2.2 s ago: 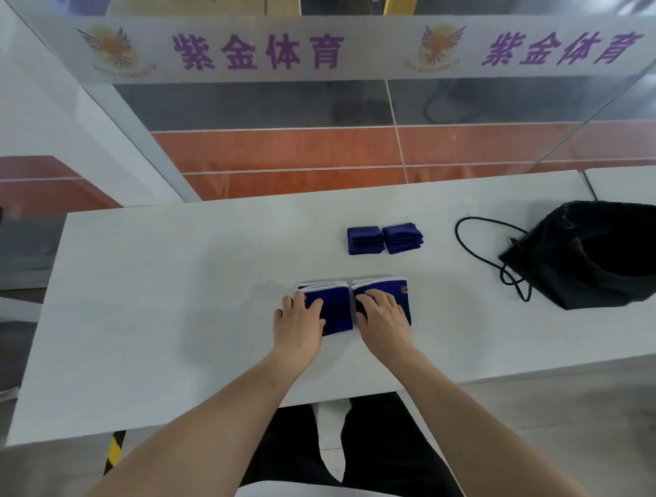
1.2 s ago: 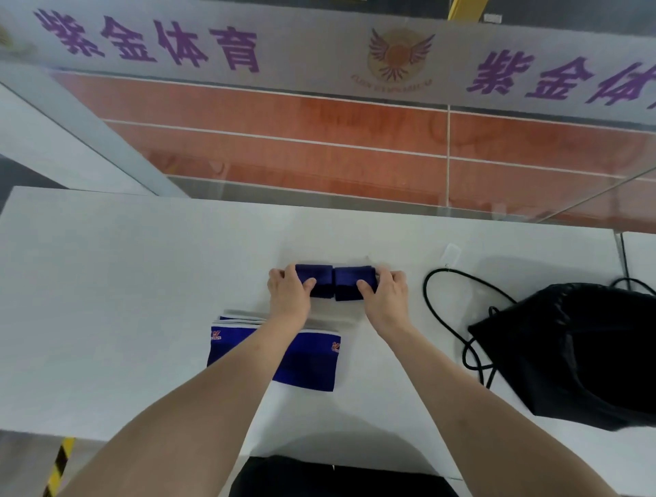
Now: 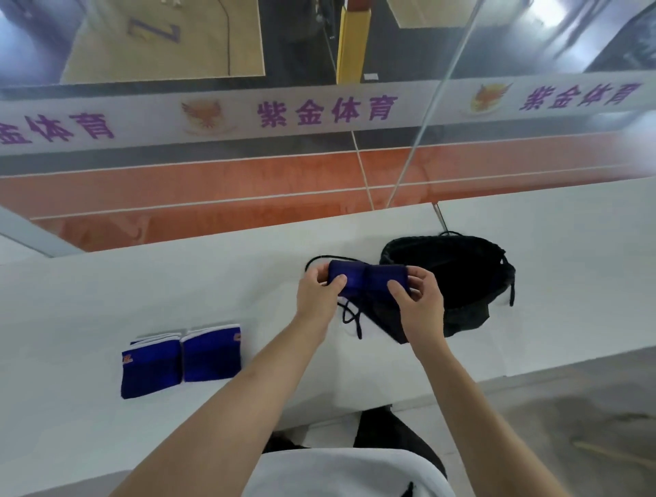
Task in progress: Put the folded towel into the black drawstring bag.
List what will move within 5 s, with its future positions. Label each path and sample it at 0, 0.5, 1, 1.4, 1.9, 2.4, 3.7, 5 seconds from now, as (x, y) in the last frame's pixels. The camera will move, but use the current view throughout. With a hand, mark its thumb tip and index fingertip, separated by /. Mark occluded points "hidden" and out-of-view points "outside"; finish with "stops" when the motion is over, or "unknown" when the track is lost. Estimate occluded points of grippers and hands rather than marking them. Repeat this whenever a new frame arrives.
small folded dark blue towels: (368, 280) (449, 269) (434, 283) (430, 287) stops
large folded blue towels with white trim: (181, 360) (181, 360) (181, 360) (181, 360) (181, 360) (181, 360) (180, 361) (386, 410)
left hand: (340, 279)/(335, 267) (429, 270)/(417, 260) (417, 283)/(406, 275) (404, 290)/(404, 280) (418, 281)/(411, 273) (333, 302)/(328, 295) (141, 368)/(131, 359) (350, 395)/(346, 389)
right hand: (393, 283)/(405, 270) (476, 266)/(481, 257) (462, 276)/(465, 270) (459, 283)/(462, 274) (464, 277)/(462, 269) (378, 292)/(374, 285) (225, 350)/(238, 335) (428, 411)/(440, 390)

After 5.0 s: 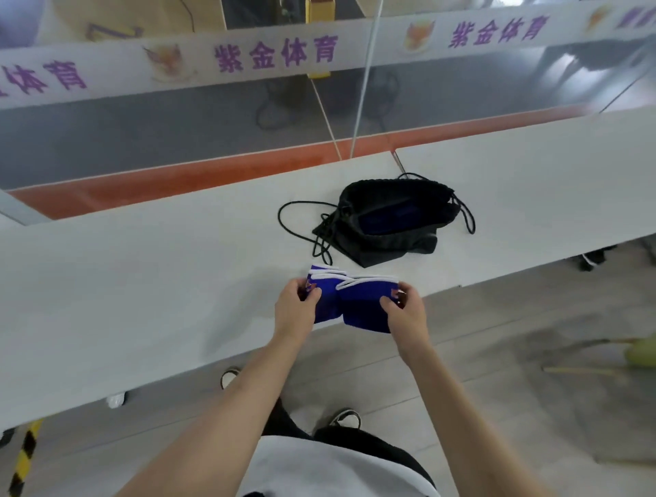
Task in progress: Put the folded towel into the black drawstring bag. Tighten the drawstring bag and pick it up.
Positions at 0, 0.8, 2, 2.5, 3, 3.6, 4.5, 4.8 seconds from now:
large folded blue towels with white trim: (348, 299) (413, 211) (399, 212) (400, 212) (400, 212) (406, 188) (423, 156) (413, 168)
black drawstring bag: (390, 220) (390, 220) (390, 220) (398, 216) (395, 221) (404, 201) (421, 150) (412, 167)
left hand: (316, 289)/(314, 286) (377, 204)/(376, 198) (370, 227)/(352, 205) (355, 210)/(344, 202) (352, 218)/(342, 218) (349, 187)/(346, 194) (359, 123)/(363, 128) (337, 145)/(343, 153)
right hand: (385, 297)/(394, 282) (452, 218)/(455, 204) (430, 206)/(423, 192) (447, 187)/(444, 180) (450, 199)/(451, 202) (461, 168)/(466, 174) (484, 116)/(487, 126) (486, 118)/(480, 123)

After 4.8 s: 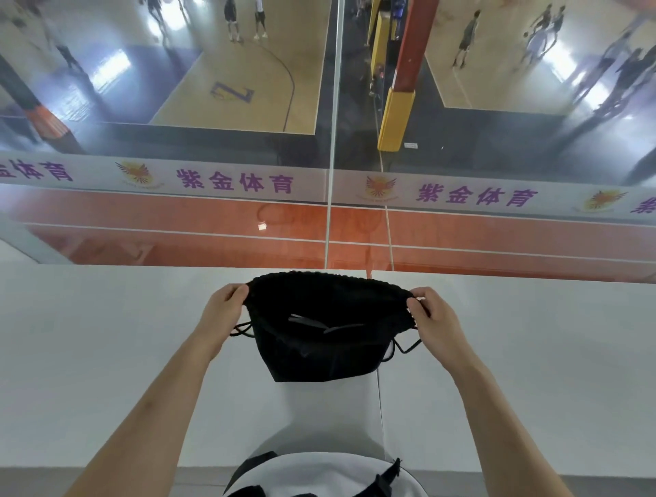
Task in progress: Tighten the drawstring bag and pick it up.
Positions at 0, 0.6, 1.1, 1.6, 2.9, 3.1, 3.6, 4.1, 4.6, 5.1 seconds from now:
large folded blue towels with white trim: (325, 329) (310, 326) hidden hidden hidden hidden hidden hidden hidden hidden
black drawstring bag: (326, 326) (322, 331) (321, 335) (324, 336) (319, 345) (319, 345) (318, 343) (319, 342) (321, 341) (320, 347)
left hand: (245, 288)/(255, 293) (252, 317)/(252, 313) (213, 305)/(225, 310) (260, 308)/(252, 306) (182, 313)/(177, 322) (175, 315)/(171, 324) (165, 310)/(162, 318) (189, 324)/(191, 331) (262, 319)/(269, 316) (272, 326)/(282, 321)
right hand: (414, 299)/(405, 303) (401, 309)/(396, 308) (435, 297)/(427, 310) (410, 340)/(420, 341) (465, 295)/(461, 321) (470, 298)/(465, 322) (468, 297)/(462, 320) (445, 301)/(445, 325) (378, 303)/(372, 296) (302, 327)/(309, 295)

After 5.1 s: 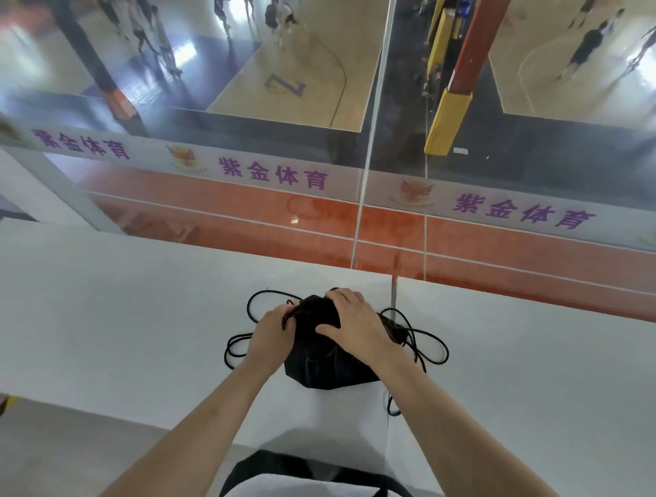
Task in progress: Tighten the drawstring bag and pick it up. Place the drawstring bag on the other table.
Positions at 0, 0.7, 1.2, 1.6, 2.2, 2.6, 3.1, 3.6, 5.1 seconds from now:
black drawstring bag: (332, 345) (329, 357) outside hidden hidden hidden hidden hidden hidden
left hand: (289, 318)/(299, 314) (312, 342)/(321, 329) outside outside unknown
right hand: (317, 324)/(329, 292) (348, 372)/(363, 346) outside unknown

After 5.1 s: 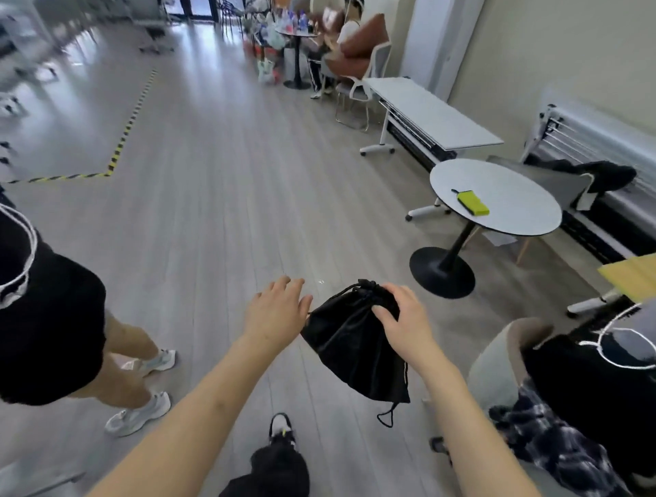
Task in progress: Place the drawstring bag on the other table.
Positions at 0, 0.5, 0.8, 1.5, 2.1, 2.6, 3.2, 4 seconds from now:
black drawstring bag: (358, 341) (354, 181) (355, 143) (364, 82) (388, 46) (418, 41) (422, 65) (417, 68)
left hand: (305, 296)/(300, 284) (326, 159)/(321, 159) (333, 123)/(328, 123) (348, 66)/(346, 65) (377, 39)/(376, 39) (409, 33)/(409, 34) (422, 49)/(423, 51) (419, 50)/(422, 52)
right hand: (375, 307)/(377, 290) (368, 161)/(369, 154) (364, 125)/(365, 120) (374, 67)/(374, 64) (402, 33)/(403, 29) (432, 27)/(434, 24) (435, 56)/(437, 55) (429, 60)/(435, 60)

